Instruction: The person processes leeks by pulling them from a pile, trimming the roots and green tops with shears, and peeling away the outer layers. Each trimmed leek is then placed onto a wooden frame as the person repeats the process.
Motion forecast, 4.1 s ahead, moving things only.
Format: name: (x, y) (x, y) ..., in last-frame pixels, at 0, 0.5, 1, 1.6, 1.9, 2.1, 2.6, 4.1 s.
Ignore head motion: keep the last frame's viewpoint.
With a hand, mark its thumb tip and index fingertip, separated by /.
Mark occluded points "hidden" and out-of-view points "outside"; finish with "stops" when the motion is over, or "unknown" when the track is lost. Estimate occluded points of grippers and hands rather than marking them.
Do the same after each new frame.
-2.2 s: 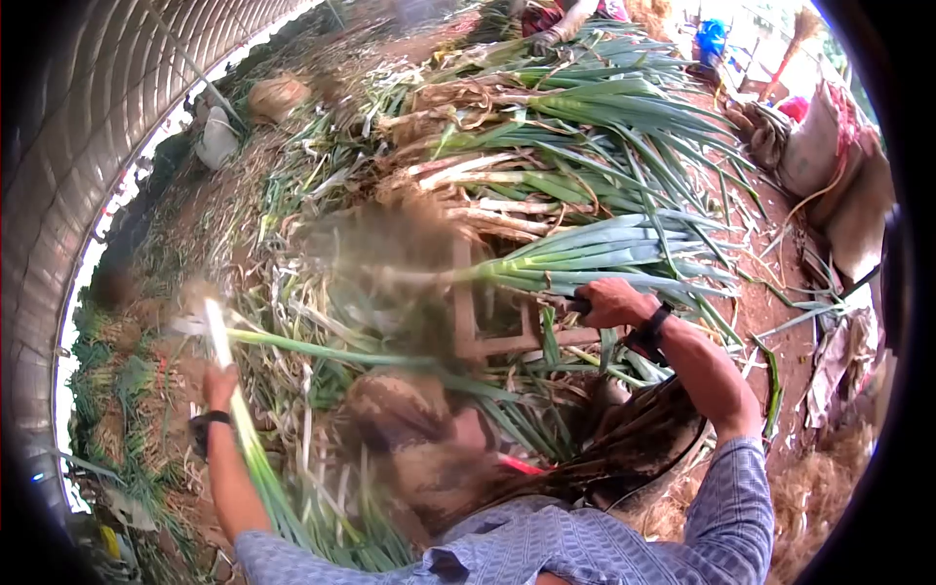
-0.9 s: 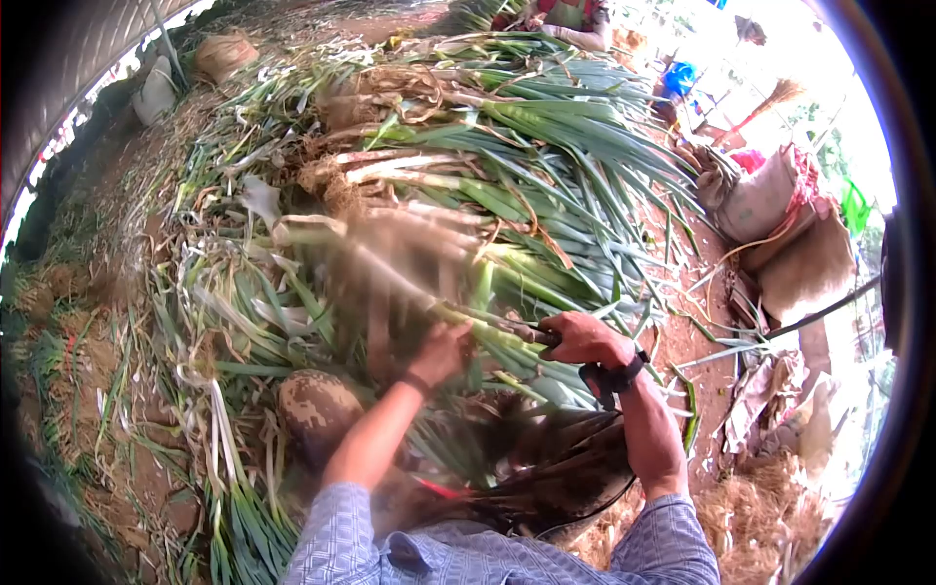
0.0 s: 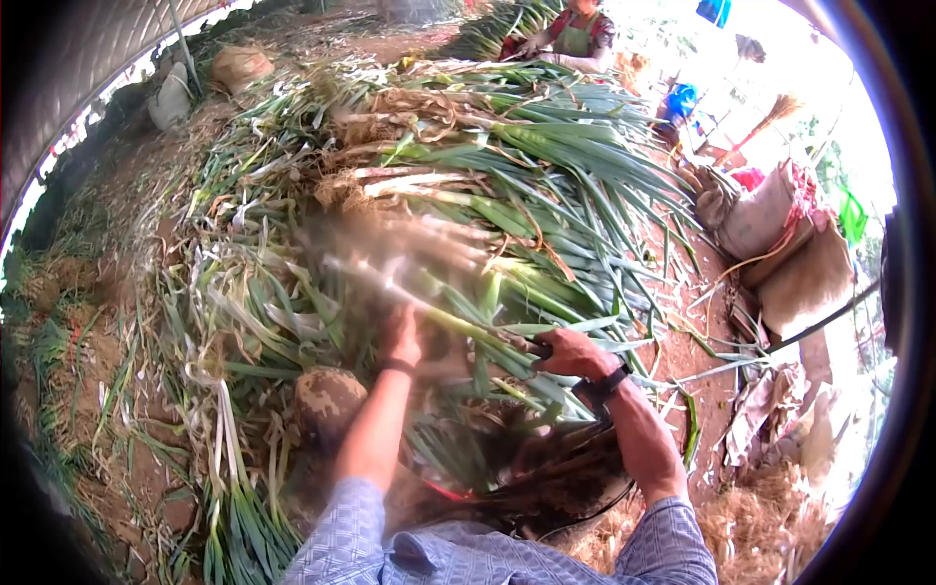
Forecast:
long-nosed trimming tool: (519, 344) (506, 339) (473, 341) (463, 347) (494, 335) (490, 357) (495, 355) (533, 309)
leek with fanned leaves: (461, 326) (478, 344) (459, 340) (462, 361) (420, 328) (388, 315) (217, 288) (235, 453)
left hand: (408, 304)/(411, 305) (449, 322)/(450, 328) (445, 329)/(448, 334) (434, 346)/(444, 343) (370, 274)/(375, 269) (364, 272)/(365, 274) (179, 249)/(187, 252) (598, 373)/(603, 378)
right hand: (535, 365)/(538, 348) (521, 350)/(520, 340) (502, 350)/(500, 340) (491, 363)/(490, 351) (510, 359)/(507, 341) (511, 375)/(506, 354) (514, 376)/(508, 357) (541, 334)/(550, 325)

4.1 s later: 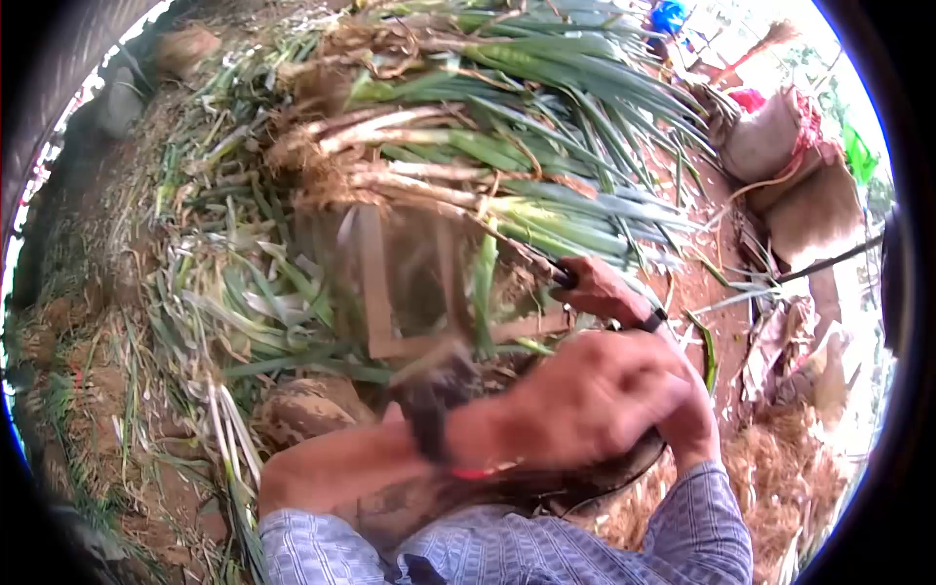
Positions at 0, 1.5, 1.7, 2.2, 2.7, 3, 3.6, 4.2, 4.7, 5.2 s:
long-nosed trimming tool: (541, 263) (524, 317) (501, 302) (450, 276) (463, 290) (532, 305) (582, 272) (592, 254) (572, 290) (538, 305)
leek with bent leaf: (519, 222) (480, 314) (471, 314) (461, 307) (461, 310) (453, 310) (489, 306) (489, 306) (489, 306) (474, 328)
thick leafy leek: (534, 209) (534, 209) (534, 209) (534, 209) (534, 209) (534, 209) (534, 209) (525, 203) (487, 237) (461, 315)
left hand: (648, 384)/(652, 384) (405, 280)/(423, 279) (416, 280)/(424, 280) (423, 278)/(426, 277) (427, 285)/(433, 283) (409, 276)/(411, 277) (468, 238)/(468, 234) (495, 208)/(492, 210) (408, 220)/(438, 219) (405, 262)/(431, 254)
right hand: (554, 294)/(563, 281) (548, 332)/(546, 315) (518, 316)/(523, 304) (463, 289)/(466, 273) (489, 311)/(479, 283) (552, 325)/(551, 307) (592, 294)/(600, 285) (608, 286)/(613, 275) (593, 317)/(591, 296) (556, 333)/(558, 310)

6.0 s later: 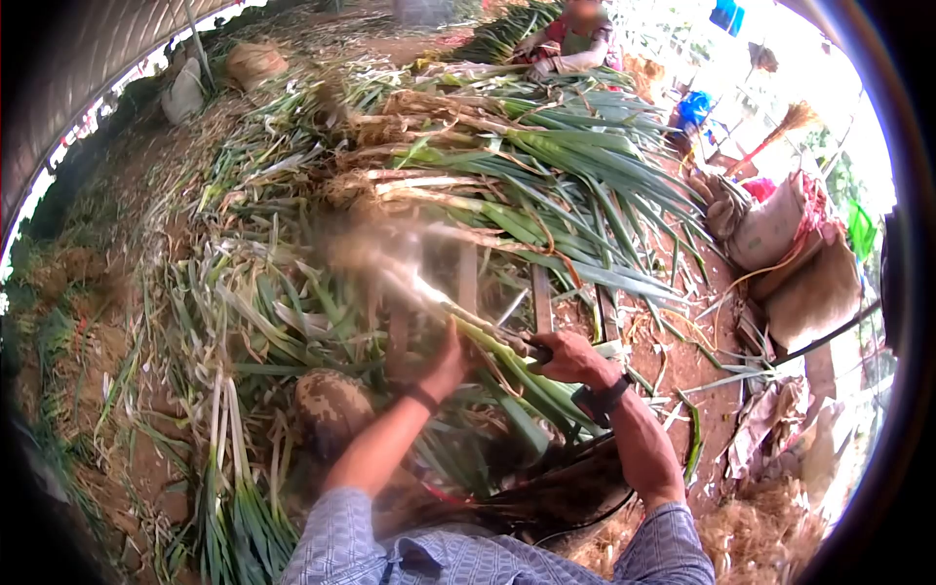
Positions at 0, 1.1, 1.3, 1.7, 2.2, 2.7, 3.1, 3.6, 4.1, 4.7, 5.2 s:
long-nosed trimming tool: (515, 342) (506, 346) (500, 339) (489, 342) (520, 348) (521, 362) (532, 356) (521, 353) (509, 336) (482, 340) (482, 340)
leek with bent leaf: (483, 348) (474, 347) (474, 347) (478, 354) (469, 346) (463, 337) (457, 331) (451, 325) (456, 331) (465, 380) (474, 398)
thick leafy leek: (475, 329) (462, 332) (466, 334) (471, 337) (461, 339) (455, 348) (444, 347) (452, 339) (465, 333) (477, 355) (477, 353)
left hand: (451, 315)/(484, 324) (425, 304)/(422, 310) (436, 317)/(434, 321) (448, 328)/(448, 334) (389, 295)/(405, 294) (385, 313)/(382, 311) (381, 317)/(377, 320) (399, 298)/(394, 305) (391, 286)/(395, 284) (382, 298)/(432, 308) (391, 305)/(436, 321)
right hand: (532, 367)/(534, 348) (524, 367)/(521, 343) (522, 360)/(514, 338) (514, 358)/(506, 338) (534, 373)/(533, 352) (539, 386)/(533, 361) (549, 381)/(546, 360) (540, 379)/(533, 352) (526, 356)/(523, 338) (512, 354)/(504, 340) (511, 357)/(501, 340)

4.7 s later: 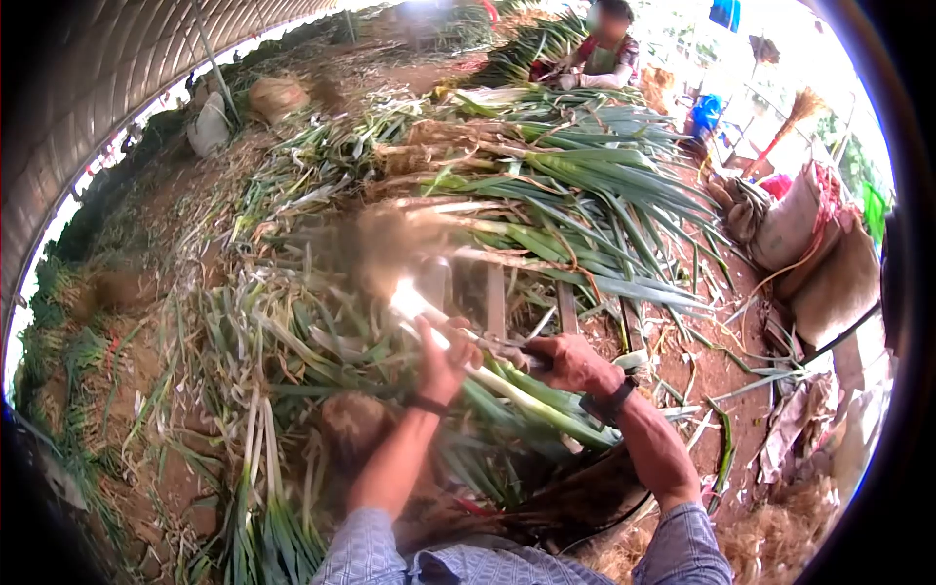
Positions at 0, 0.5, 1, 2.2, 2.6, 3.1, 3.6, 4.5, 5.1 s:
long-nosed trimming tool: (509, 352) (509, 352) (528, 350) (568, 372) (565, 375) (559, 374) (525, 330) (526, 370) (538, 402)
leek with bent leaf: (490, 380) (497, 394) (477, 389) (488, 398) (486, 393) (487, 396) (487, 383) (460, 380) (429, 382)
thick leafy leek: (505, 366) (503, 363) (491, 353) (497, 362) (488, 359) (490, 362) (505, 357) (458, 357) (437, 365)
left hand: (415, 316)/(461, 325) (423, 322)/(466, 337) (423, 317)/(430, 325) (439, 317)/(446, 324) (442, 314)/(444, 316) (428, 309)/(440, 311) (438, 297)/(452, 298) (383, 289)/(393, 290) (368, 305)/(374, 310)
right hand: (538, 364)/(529, 351) (537, 367)/(527, 352) (550, 370)/(543, 352) (590, 391)/(587, 377) (587, 394)/(584, 378) (580, 384)/(575, 373) (535, 347)/(533, 329) (543, 387)/(536, 365) (562, 417)/(556, 399)

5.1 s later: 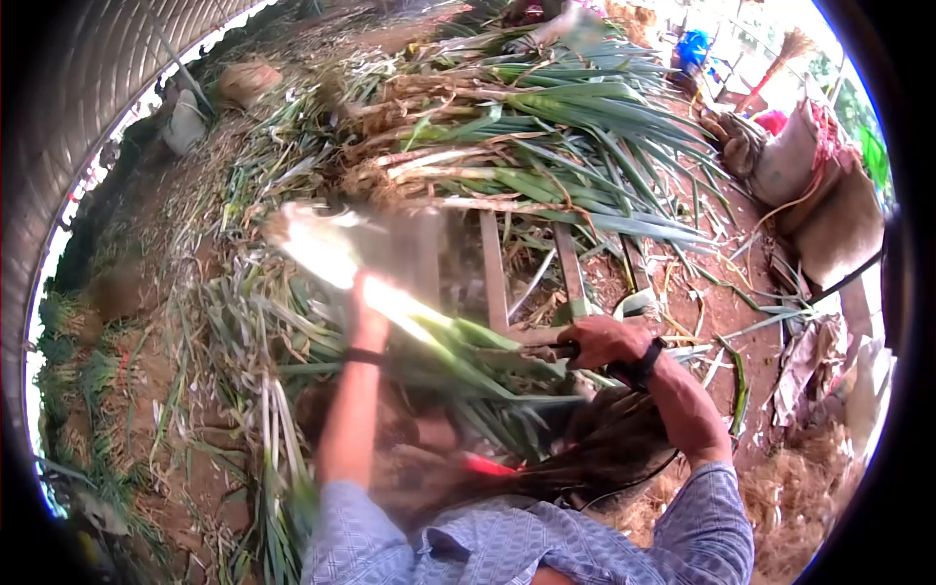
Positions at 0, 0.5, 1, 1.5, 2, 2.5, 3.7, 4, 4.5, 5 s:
long-nosed trimming tool: (544, 351) (540, 329) (580, 260) (627, 258) (627, 247) (627, 265) (636, 251) (627, 247) (619, 249) (614, 250)
leek with bent leaf: (431, 341) (121, 338) (261, 449) stops
thick leafy leek: (439, 322) (125, 304) (285, 448) stops
unpeeled leek with roots: (556, 214) (556, 214) (556, 214) (556, 214) (540, 209) (511, 265) (498, 265) stops
large leek with dry skin: hidden hidden (521, 104) (521, 104) (521, 104) (521, 104) (541, 131) (533, 199) (524, 191) (524, 191)
unpeeled leek with roots: hidden hidden hidden hidden hidden hidden (503, 74) (503, 74) (522, 105) (537, 119)
left hand: (358, 269)/(365, 274) (70, 264)/(74, 270) (237, 360)/(235, 369) (497, 207)/(479, 168) (516, 216)/(508, 166) (488, 272)/(489, 241) (526, 127)/(507, 120) (507, 192)/(503, 180) (503, 138)/(503, 111) (508, 135)/(493, 120)
right hand: (571, 365)/(563, 347) (570, 352)/(563, 330) (601, 295)/(610, 287) (641, 286)/(639, 279) (639, 267)/(637, 266) (642, 290)/(643, 285) (654, 274)/(661, 273) (649, 267)/(652, 267) (642, 269)/(646, 267) (635, 268)/(637, 267)

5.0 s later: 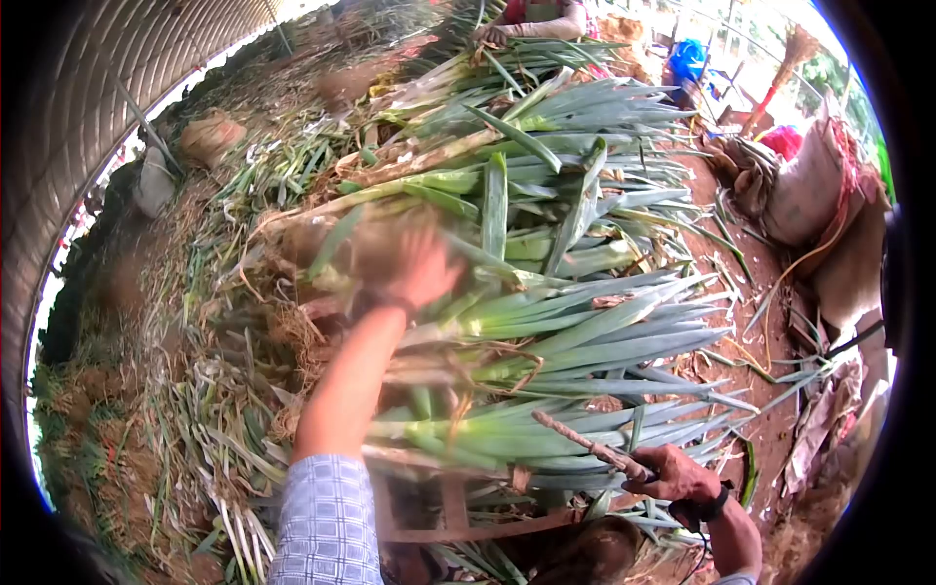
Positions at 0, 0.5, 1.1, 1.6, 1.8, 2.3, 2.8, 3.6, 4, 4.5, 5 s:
long-nosed trimming tool: (604, 452) (592, 447) (610, 464) (605, 459) (604, 466) (602, 483) (591, 522) (475, 542) (531, 552) outside (473, 551)
unpeeled leek with roots: (453, 436) (453, 436) (453, 436) (453, 436) (453, 436) (453, 436) (453, 436) (453, 436) (452, 460) (406, 505) (414, 474)
leek with floppy leaves: (461, 271) (454, 303) (453, 384) (458, 408) (458, 408) (458, 408) (458, 408) hidden hidden hidden hidden
muddy-rooted leek: hidden hidden (444, 308) (464, 328) (469, 359) (473, 398) (462, 396) (462, 396) (462, 396) hidden hidden
left hand: (461, 262)/(438, 236) (458, 311)/(437, 282) (438, 375)/(416, 362) (466, 336)/(458, 307) (464, 368)/(456, 361) (459, 403)/(451, 398) (420, 433)/(408, 402) (408, 509)/(414, 497) (404, 486)/(412, 475) (302, 498)/(319, 493) (332, 474)/(355, 468)
right hand: (627, 487)/(632, 474) (619, 483)/(623, 471) (633, 503)/(639, 488) (629, 503)/(635, 486) (628, 510)/(636, 494) (632, 517)/(635, 501) (623, 542)/(635, 528) (514, 562)/(514, 543) (568, 569)/(574, 554) outside (499, 560)/(504, 547)

